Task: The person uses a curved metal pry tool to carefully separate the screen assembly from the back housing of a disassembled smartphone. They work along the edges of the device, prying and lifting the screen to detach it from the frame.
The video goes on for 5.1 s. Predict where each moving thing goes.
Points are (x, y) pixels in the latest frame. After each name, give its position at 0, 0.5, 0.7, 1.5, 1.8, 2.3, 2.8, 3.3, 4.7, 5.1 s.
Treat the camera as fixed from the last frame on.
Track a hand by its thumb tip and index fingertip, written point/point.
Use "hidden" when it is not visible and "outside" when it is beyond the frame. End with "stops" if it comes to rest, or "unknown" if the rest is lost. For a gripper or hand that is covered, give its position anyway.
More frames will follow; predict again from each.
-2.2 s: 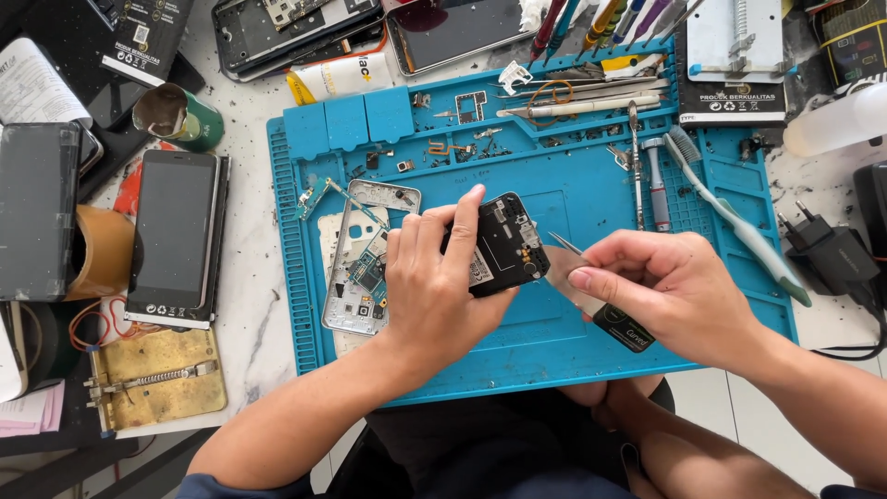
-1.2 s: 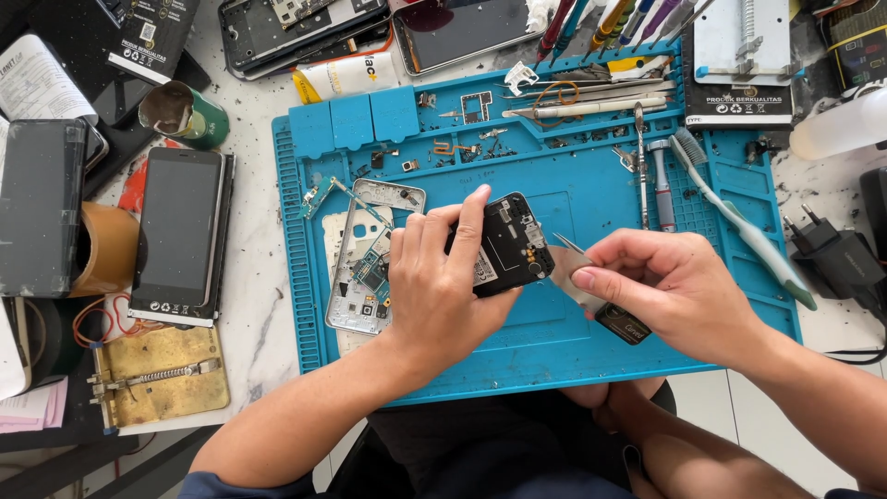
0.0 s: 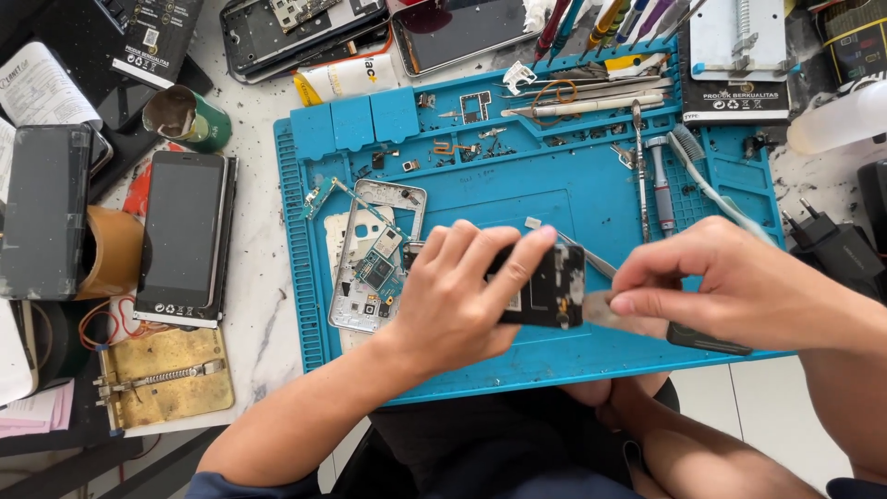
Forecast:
black smartphone screen assembly: (520, 284) (476, 245) (479, 240) (501, 265) (507, 274) (505, 279) (514, 294) (512, 284) (501, 269) (485, 250)
curved metal pry tool with black handle: (665, 326) (613, 204) (629, 187) (640, 197) (637, 198) (624, 224) (612, 249) (608, 236) (641, 258) (629, 244)
left hand: (526, 288)/(545, 227) (507, 250)/(469, 174) (511, 248)/(465, 173) (515, 271)/(509, 205) (510, 279)/(525, 212) (522, 280)/(550, 234) (531, 278)/(560, 252) (523, 267)/(555, 239) (532, 281)/(524, 206) (511, 255)/(484, 184)
right hand: (618, 305)/(617, 314) (694, 219)/(637, 144) (635, 226)/(609, 170) (580, 257)/(578, 263) (582, 267)/(577, 275) (585, 285)/(601, 302) (588, 306)/(586, 311) (592, 290)/(593, 292) (595, 294)/(591, 238) (564, 267)/(581, 216)

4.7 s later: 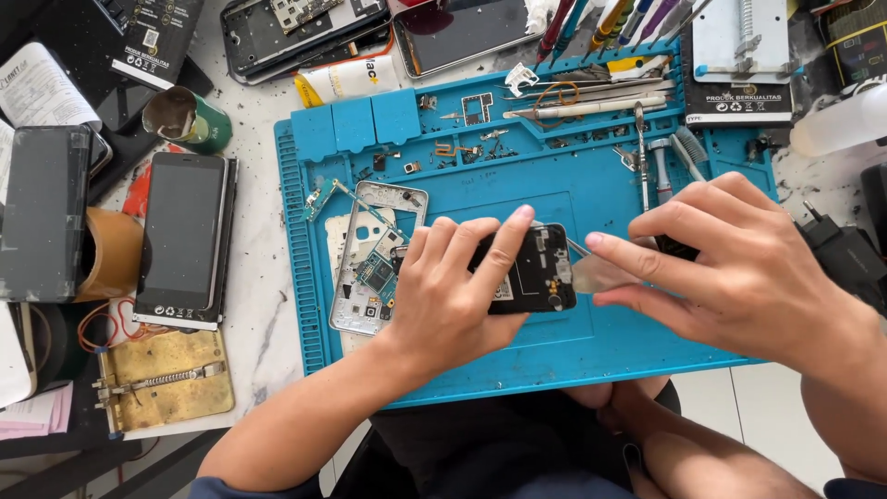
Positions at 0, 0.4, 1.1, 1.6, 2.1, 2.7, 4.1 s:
black smartphone screen assembly: (503, 274) (488, 255) (482, 253) (480, 252) (501, 332) (499, 326) (518, 298)
curved metal pry tool with black handle: (644, 263) (631, 249) (608, 270) (593, 285) (502, 253) (516, 203) (630, 272)
left hand: (534, 286)/(527, 212) (513, 260)/(487, 189) (514, 252)/(471, 183) (515, 261)/(471, 183) (544, 353)/(555, 349) (517, 264)/(574, 308) (545, 311)/(519, 223)
right hand: (598, 299)/(594, 244) (566, 272)/(583, 221) (582, 266)/(572, 240) (585, 284)/(579, 253) (586, 301)/(579, 261) (537, 331)/(582, 273) (563, 288)/(559, 278)

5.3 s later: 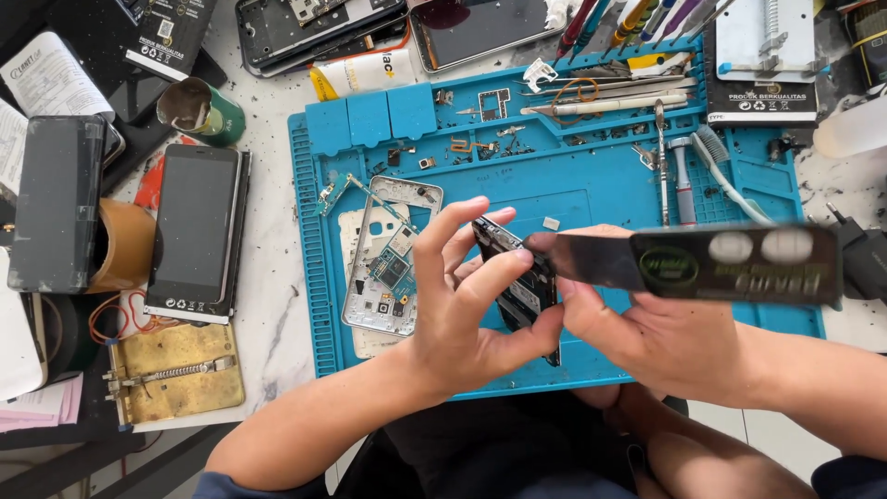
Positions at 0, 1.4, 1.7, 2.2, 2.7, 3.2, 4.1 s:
black smartphone screen assembly: (523, 288) (519, 293) (523, 299) (517, 290) (514, 288) (516, 286) (546, 289)
curved metal pry tool with black handle: (672, 263) (673, 282) (675, 310) (647, 309) (638, 298) (636, 253) (726, 211)
left hand: (560, 304)/(525, 262) (566, 309)/(529, 260) (570, 315)/(534, 270) (564, 298)/(522, 249) (559, 296)/(516, 244) (560, 297)/(515, 243) (560, 287)/(559, 275)
right hand: (569, 289)/(541, 243) (604, 268)/(587, 254) (610, 283)/(601, 274) (596, 279)/(607, 272) (587, 269)/(590, 266) (557, 247)/(567, 241) (737, 221)/(646, 198)

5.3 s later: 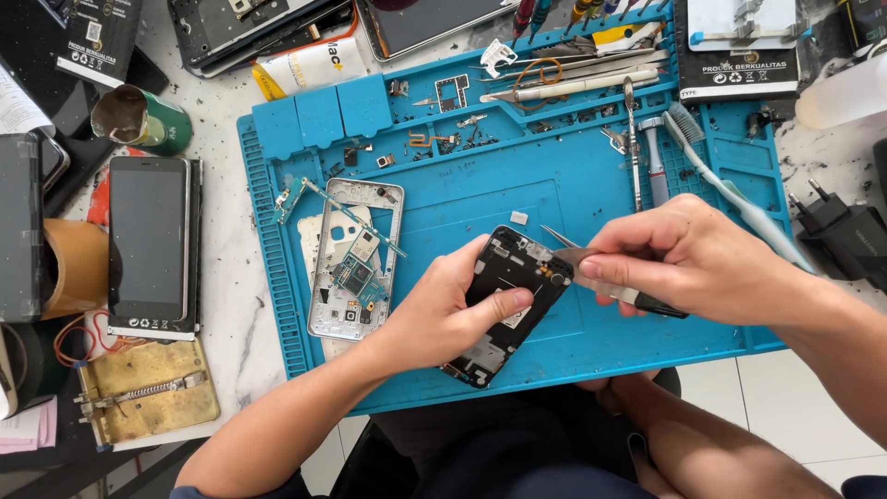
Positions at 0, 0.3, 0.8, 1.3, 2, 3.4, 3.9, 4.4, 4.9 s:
black smartphone screen assembly: (504, 308) (503, 317) (503, 310) (503, 314) (505, 313) (480, 343) (470, 340) (468, 343) (448, 324)
curved metal pry tool with black handle: (621, 281) (629, 297) (620, 287) (628, 295) (626, 295) (667, 332) (653, 311) (662, 300) (654, 207)
left hand: (531, 293)/(527, 275) (533, 309)/(525, 293) (530, 296)/(527, 278) (533, 306)/(525, 288) (534, 301)/(533, 279) (514, 305)/(534, 289) (508, 301)/(536, 282) (510, 305)/(532, 298) (468, 317)/(503, 324)
right hand: (587, 273)/(586, 292) (585, 290)/(604, 314) (579, 274)/(591, 300) (580, 284)/(590, 306) (578, 275)/(585, 299) (625, 323)/(581, 291) (614, 317)/(576, 281) (615, 339)/(589, 275) (591, 233)/(595, 221)

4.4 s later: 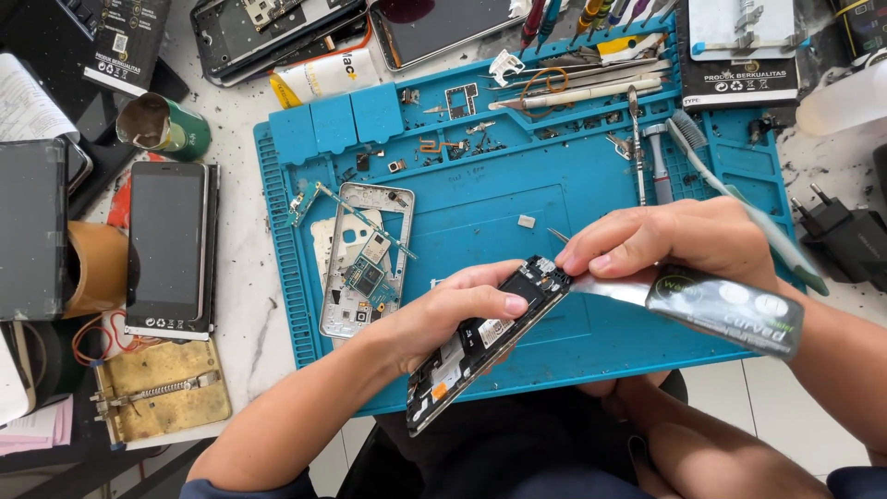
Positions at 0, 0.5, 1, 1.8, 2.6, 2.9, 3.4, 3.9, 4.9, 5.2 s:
black smartphone screen assembly: (481, 342) (463, 322) (473, 291) (473, 275) (474, 280) (479, 268) (492, 274) (478, 270) (469, 279) (465, 277)
curved metal pry tool with black handle: (672, 297) (663, 208) (588, 157) (544, 210) (544, 210) (562, 205) (638, 175) hidden hidden hidden
left hand: (522, 304)/(543, 299) (483, 314)/(516, 323) (483, 275)/(505, 194) (514, 299)/(463, 237) (495, 284)/(450, 217) (494, 270)/(446, 171) (492, 270)/(460, 217) (493, 287)/(476, 245) (503, 298)/(484, 265) (503, 293)/(481, 266)
right hand: (627, 335)/(601, 274) (602, 234)/(606, 222) (597, 213)/(606, 143) (514, 249)/(478, 207) (589, 208)/(612, 144) (597, 238)/(607, 178) (653, 184)/(670, 124) (524, 288)/(523, 275) (515, 302)/(518, 294) (511, 308)/(511, 292)

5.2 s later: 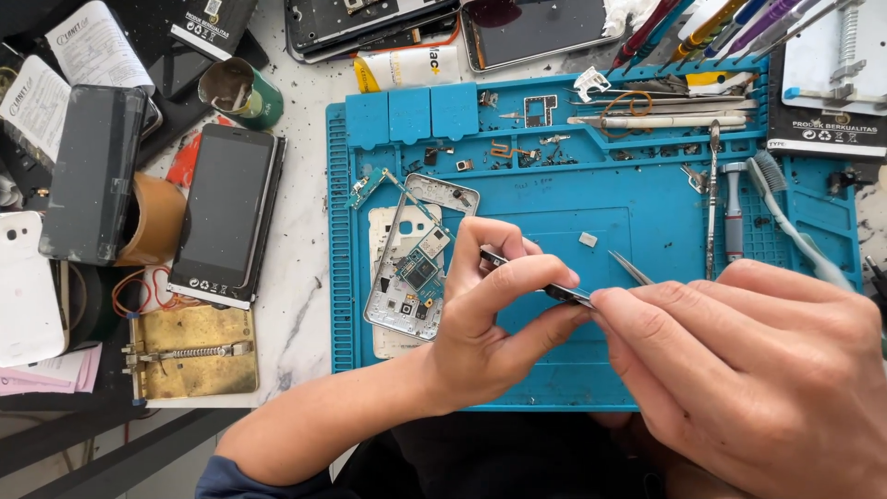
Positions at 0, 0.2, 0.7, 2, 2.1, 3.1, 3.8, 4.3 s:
black smartphone screen assembly: (547, 286) (546, 285) (546, 288) (535, 282) (540, 284) (551, 275) (556, 256) (577, 275)
curved metal pry tool with black handle: hidden hidden hidden hidden hidden hidden (636, 244) (669, 212)
left hand: (584, 308)/(569, 277) (583, 305)/(569, 275) (577, 306)/(566, 276) (564, 293)/(557, 271) (569, 295)/(561, 269) (559, 281)/(557, 252) (547, 245)/(540, 218) (542, 225)/(542, 201)
right hand: (605, 323)/(604, 306) (607, 316)/(608, 307) (603, 324)/(597, 303) (571, 306)/(579, 303) (580, 311)/(582, 296) (606, 282)/(607, 275) (621, 269)/(633, 142) unknown

